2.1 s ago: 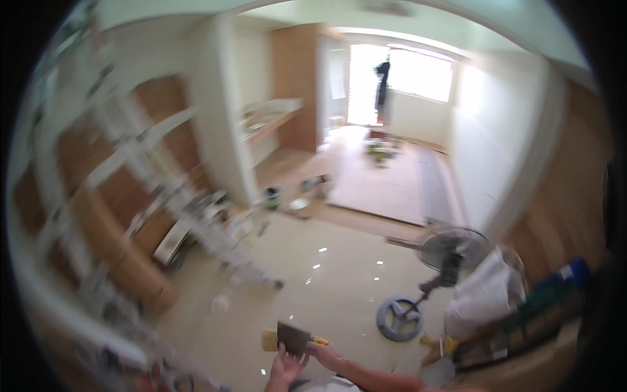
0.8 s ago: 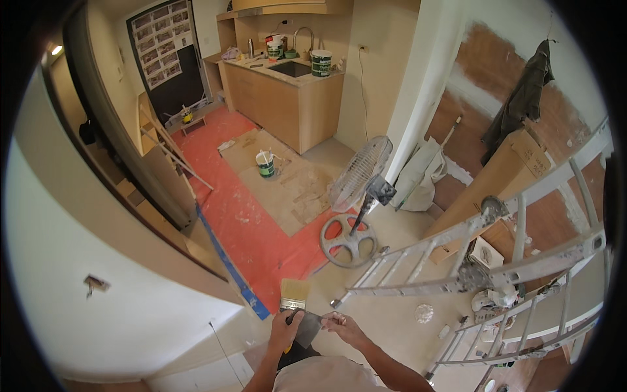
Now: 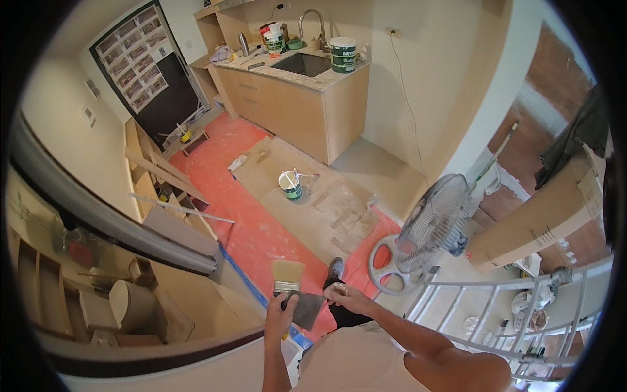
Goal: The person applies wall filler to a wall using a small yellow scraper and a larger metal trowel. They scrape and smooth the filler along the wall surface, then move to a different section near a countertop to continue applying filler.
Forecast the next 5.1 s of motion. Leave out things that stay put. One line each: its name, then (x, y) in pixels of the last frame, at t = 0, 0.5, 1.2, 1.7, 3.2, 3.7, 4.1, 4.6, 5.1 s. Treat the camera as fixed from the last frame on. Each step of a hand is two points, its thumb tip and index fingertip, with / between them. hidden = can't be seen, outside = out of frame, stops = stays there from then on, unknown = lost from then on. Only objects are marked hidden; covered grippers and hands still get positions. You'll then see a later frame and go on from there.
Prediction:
clean paintbrush with yellow handle: (286, 290) (293, 196) (358, 135) (355, 126) hidden hidden hidden hidden hidden
dark flat metal scraper blade: (307, 310) (338, 193) (361, 142) (357, 128) (344, 155) stops
open green bucket of white paint: (291, 185) (291, 185) (291, 185) (291, 185) (296, 187) (308, 183) (313, 178) (318, 174) (319, 176)
mini paint roller with red handle: (305, 175) (305, 175) (305, 175) (305, 175) (305, 175) (324, 191) (327, 183) (329, 184) (331, 201)
paintbrush coated in white paint: hidden hidden hidden hidden (299, 181) (311, 185) hidden hidden hidden
left hand: (296, 296)/(295, 304) (303, 199)/(286, 187) (354, 138)/(351, 139) (335, 123)/(334, 126) (285, 173)/(288, 180) (299, 164)/(302, 172) (309, 164)/(309, 172) (312, 157)/(313, 165) (318, 162)/(319, 169)
right hand: (328, 293)/(326, 297) (348, 185)/(345, 189) (364, 138)/(364, 141) (359, 123)/(359, 127) (338, 181)/(335, 172) (337, 199)/(326, 197) (334, 184)/(332, 177) (341, 189)/(339, 192) (343, 196)/(338, 193)

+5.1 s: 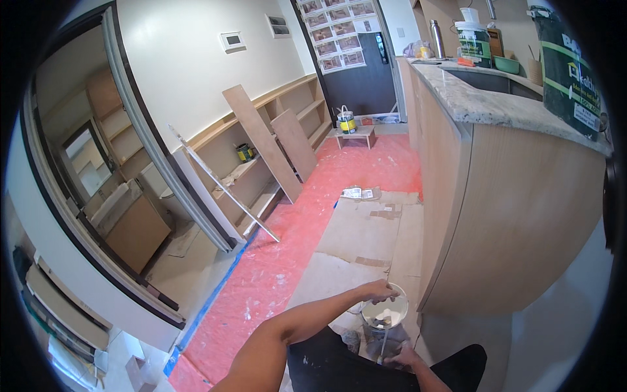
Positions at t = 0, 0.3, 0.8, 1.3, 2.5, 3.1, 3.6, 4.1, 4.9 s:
mini paint roller with red handle: (383, 343) (397, 335) (403, 333) (408, 330) (400, 303) (399, 305) (408, 312) (416, 318) (416, 318)
paintbrush coated in white paint: hidden hidden hidden hidden (385, 317) (385, 317) (404, 308) (386, 310) (402, 328)
left hand: (402, 293)/(393, 302) (409, 287)/(400, 299) (408, 291)/(398, 299) (387, 296)/(388, 291) (446, 301)/(449, 286) (447, 309)/(451, 296) (457, 322)/(464, 307) (461, 349)/(472, 332) (457, 360)/(459, 351)
right hand: (385, 360)/(397, 348) (389, 359)/(403, 348) (400, 356)/(405, 356) (411, 340)/(417, 336) (389, 326)/(396, 309) (385, 324)/(389, 314) (396, 311)/(399, 304) (384, 310)/(386, 308) (411, 342)/(407, 336)

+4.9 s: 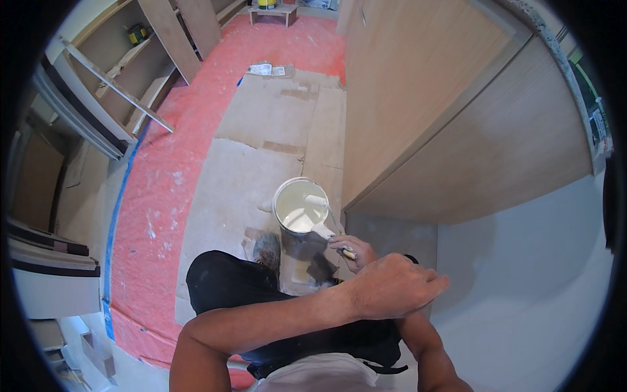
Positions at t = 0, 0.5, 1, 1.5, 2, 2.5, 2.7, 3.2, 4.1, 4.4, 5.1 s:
paintbrush coated in white paint: (330, 236) (325, 228) (339, 230) (353, 231) (483, 258) (551, 236) (541, 223) (551, 224) (581, 220) (588, 219) (597, 204)
left hand: (424, 294)/(428, 284) (414, 271)/(418, 259) (413, 256)/(417, 246) (397, 179)/(398, 173) (422, 93)/(390, 53) (435, 100)/(399, 55) (440, 104)/(406, 56) (441, 105)/(408, 58) (435, 99)/(405, 59) stops
right hand: (339, 250)/(335, 244) (342, 237)/(337, 234) (350, 232)/(339, 226) (367, 233)/(361, 234) (490, 272)/(487, 267) (545, 232)/(546, 228) (534, 220)/(536, 216) (548, 217)/(549, 218) (580, 219)/(581, 220) (591, 221)/(589, 219) (599, 204)/(597, 199)

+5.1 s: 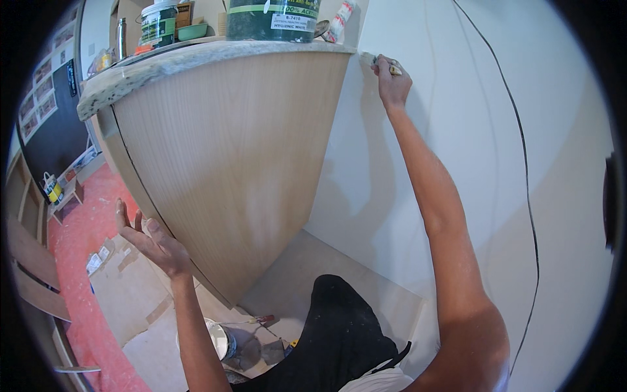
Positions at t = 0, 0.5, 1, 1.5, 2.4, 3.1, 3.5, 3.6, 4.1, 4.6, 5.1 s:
right hand: (381, 60)/(377, 60) (376, 58)/(374, 58) (374, 59)/(374, 58) (374, 58)/(373, 58) (373, 50)/(372, 50) (370, 55)/(370, 56) (369, 68)/(369, 68) (370, 69)/(369, 69) (375, 63)/(374, 61) (375, 59)/(376, 55) (376, 67)/(377, 62)

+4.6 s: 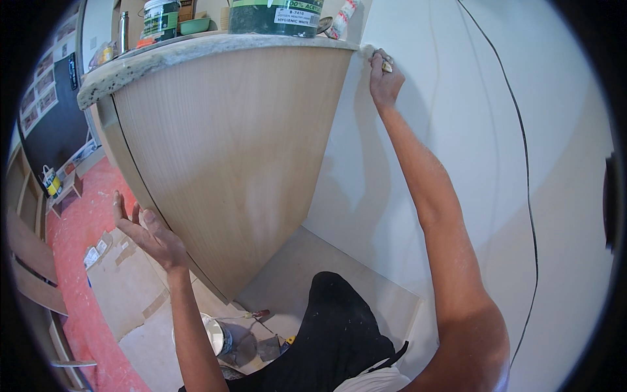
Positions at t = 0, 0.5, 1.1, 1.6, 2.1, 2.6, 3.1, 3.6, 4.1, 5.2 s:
paintbrush coated in white paint: (378, 59) (380, 65) (362, 72) (354, 87) (373, 49) (375, 36) (374, 30) (376, 23) (392, 3) (378, 36)
right hand: (377, 56)/(379, 52) (379, 64)/(379, 59) (361, 93)/(355, 80) (351, 97)/(352, 88) (370, 47)/(373, 44) (372, 30)/(374, 26) (372, 23)/(374, 19) (374, 17)/(375, 12) outside (374, 31)/(379, 28)

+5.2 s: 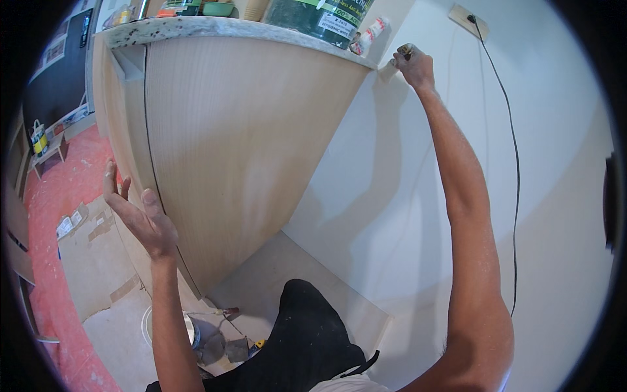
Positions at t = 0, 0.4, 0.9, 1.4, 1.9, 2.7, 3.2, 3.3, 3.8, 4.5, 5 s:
paintbrush coated in white paint: (397, 61) (397, 55) (402, 48) (403, 44) (398, 55) (405, 36) (401, 42) (400, 43) (396, 50) (393, 56) (385, 68)
right hand: (395, 55)/(400, 53) (398, 48)/(402, 45) (401, 41)/(405, 37) (404, 36)/(406, 32) (399, 59)/(399, 45) (393, 53)/(396, 39) (388, 59)/(391, 47) (387, 59)/(391, 49) (383, 66)/(386, 56) (378, 73)/(383, 61) (374, 85)/(378, 71)

